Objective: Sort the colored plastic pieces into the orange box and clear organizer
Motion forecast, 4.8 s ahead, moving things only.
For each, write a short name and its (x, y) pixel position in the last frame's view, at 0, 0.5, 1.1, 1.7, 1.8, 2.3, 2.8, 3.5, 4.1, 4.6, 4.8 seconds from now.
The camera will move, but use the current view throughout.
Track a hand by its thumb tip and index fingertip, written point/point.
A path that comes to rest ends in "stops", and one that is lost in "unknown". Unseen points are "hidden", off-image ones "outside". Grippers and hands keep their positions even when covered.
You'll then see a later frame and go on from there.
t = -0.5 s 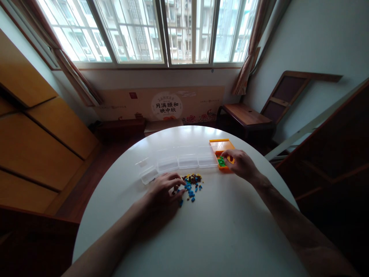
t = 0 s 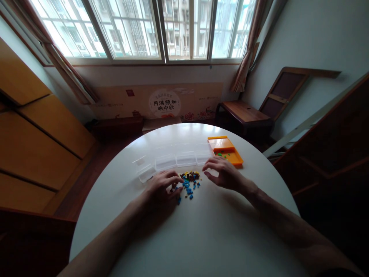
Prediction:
tiny plastic piece: hidden hidden hidden hidden hidden hidden (193, 182) (221, 157) hidden hidden hidden
tiny plastic piece: hidden hidden hidden hidden hidden hidden hidden (181, 183) (189, 185) (190, 185) (203, 172)
left hand: (181, 187)/(183, 186) (181, 187)/(185, 185) (181, 188)/(184, 188) (180, 190)/(184, 190) (180, 190)/(183, 189) (182, 191)/(182, 190) (181, 191)/(182, 191) (180, 185)/(180, 186) (190, 186)/(189, 188) (190, 187)/(189, 188) (184, 184)/(184, 185)
right hand: (206, 172)/(204, 173) (194, 186)/(186, 181) (194, 184)/(188, 182) (195, 185)/(193, 185) (194, 185)/(193, 185) (195, 186)/(193, 185) (194, 183)/(193, 185) (222, 158)/(221, 158) (191, 191)/(192, 187) (192, 188)/(192, 187) (205, 174)/(204, 175)

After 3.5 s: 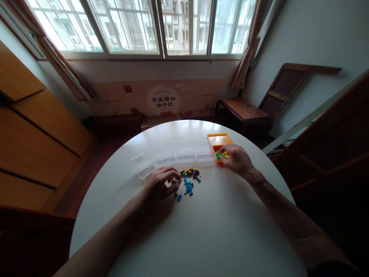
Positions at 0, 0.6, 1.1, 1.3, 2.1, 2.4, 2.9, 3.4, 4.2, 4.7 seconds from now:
tiny plastic piece: (180, 179) (189, 181) (190, 181) (203, 168) hidden hidden hidden hidden hidden hidden
tiny plastic piece: hidden hidden hidden hidden hidden hidden hidden (193, 181) (200, 168) (220, 151)
left hand: (179, 181)/(179, 182) (190, 182)/(189, 184) (190, 183)/(189, 184) (184, 180)/(184, 181) (178, 180)/(180, 182) (181, 184)/(186, 182) (185, 189)/(190, 187) (186, 189)/(190, 187) (184, 189)/(188, 188) (182, 187)/(186, 187)
right hand: (222, 154)/(221, 154) (191, 187)/(191, 183) (192, 183)/(191, 183) (205, 170)/(204, 171) (215, 158)/(216, 160) (196, 183)/(193, 182) (195, 184)/(191, 183) (196, 183)/(194, 185) (202, 170)/(203, 172) (221, 154)/(219, 152)

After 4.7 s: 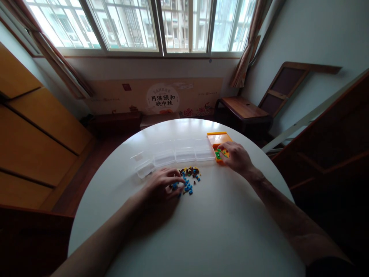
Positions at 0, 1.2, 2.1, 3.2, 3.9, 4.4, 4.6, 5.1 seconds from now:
tiny plastic piece: hidden (194, 178) (195, 178) (222, 150) hidden hidden hidden hidden
left hand: (182, 187)/(185, 186) (175, 173)/(176, 173) (175, 173)/(177, 174) (174, 175)/(177, 175) (175, 173)/(179, 169) (179, 182)/(187, 176) (181, 187)/(190, 179) (184, 191)/(192, 181)
right hand: (221, 153)/(219, 151) (196, 179)/(195, 181) (196, 181)/(195, 181) (224, 151)/(223, 151) (197, 177)/(191, 170) (197, 180)/(189, 176) (197, 180)/(190, 179) (198, 181)/(190, 182)

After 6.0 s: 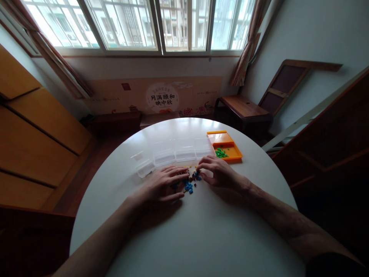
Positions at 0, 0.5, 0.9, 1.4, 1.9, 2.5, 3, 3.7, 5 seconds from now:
small dark brown plastic brick: hidden (199, 170) (199, 170) (202, 149) stops
small dark brown plastic brick: hidden hidden hidden hidden hidden (198, 162) (202, 153) stops
small dark brown plastic brick: hidden hidden hidden hidden hidden hidden hidden (192, 170) (198, 162)
right hand: (201, 174)/(197, 173) (201, 171)/(198, 172) (199, 171)/(199, 171) (205, 149)/(201, 150) (200, 173)/(196, 171) (200, 162)/(200, 164) (206, 156)/(203, 156) (194, 181)/(192, 179) (200, 162)/(199, 164)

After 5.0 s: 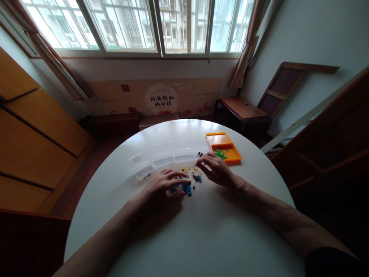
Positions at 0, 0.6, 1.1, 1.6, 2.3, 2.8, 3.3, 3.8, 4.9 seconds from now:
small dark brown plastic brick: (196, 165) (196, 155) (196, 155) (196, 155) (196, 155) (196, 155) hidden hidden hidden
small dark brown plastic brick: hidden hidden (184, 179) (189, 181) (204, 155) (206, 154) hidden hidden hidden
small dark brown plastic brick: hidden hidden hidden hidden hidden (194, 175) (201, 157) hidden hidden
left hand: (183, 192)/(190, 183) (183, 187)/(190, 185) (183, 180)/(184, 181) (189, 185)/(186, 183) (180, 177)/(180, 176) (181, 178)/(181, 177) (181, 178)/(181, 177) (181, 179)/(183, 177) (182, 181)/(185, 181)
right hand: (198, 165)/(198, 167) (202, 161)/(199, 160) (196, 172)/(193, 171) (191, 184)/(190, 181) (205, 156)/(204, 155) (195, 176)/(194, 178) (203, 157)/(202, 157) (197, 171)/(194, 171) (199, 162)/(199, 164)

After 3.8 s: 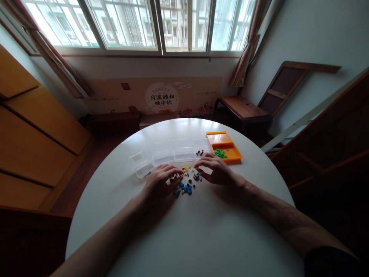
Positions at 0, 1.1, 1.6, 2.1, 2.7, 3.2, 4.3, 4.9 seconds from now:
small dark brown plastic brick: hidden hidden hidden (183, 173) (190, 176) (207, 149) hidden hidden
right hand: (198, 170)/(194, 170) (200, 161)/(199, 163) (205, 157)/(201, 155) (195, 173)/(193, 172) (192, 177)/(191, 178) (209, 150)/(207, 150) (197, 175)/(197, 176) (197, 176)/(198, 177)

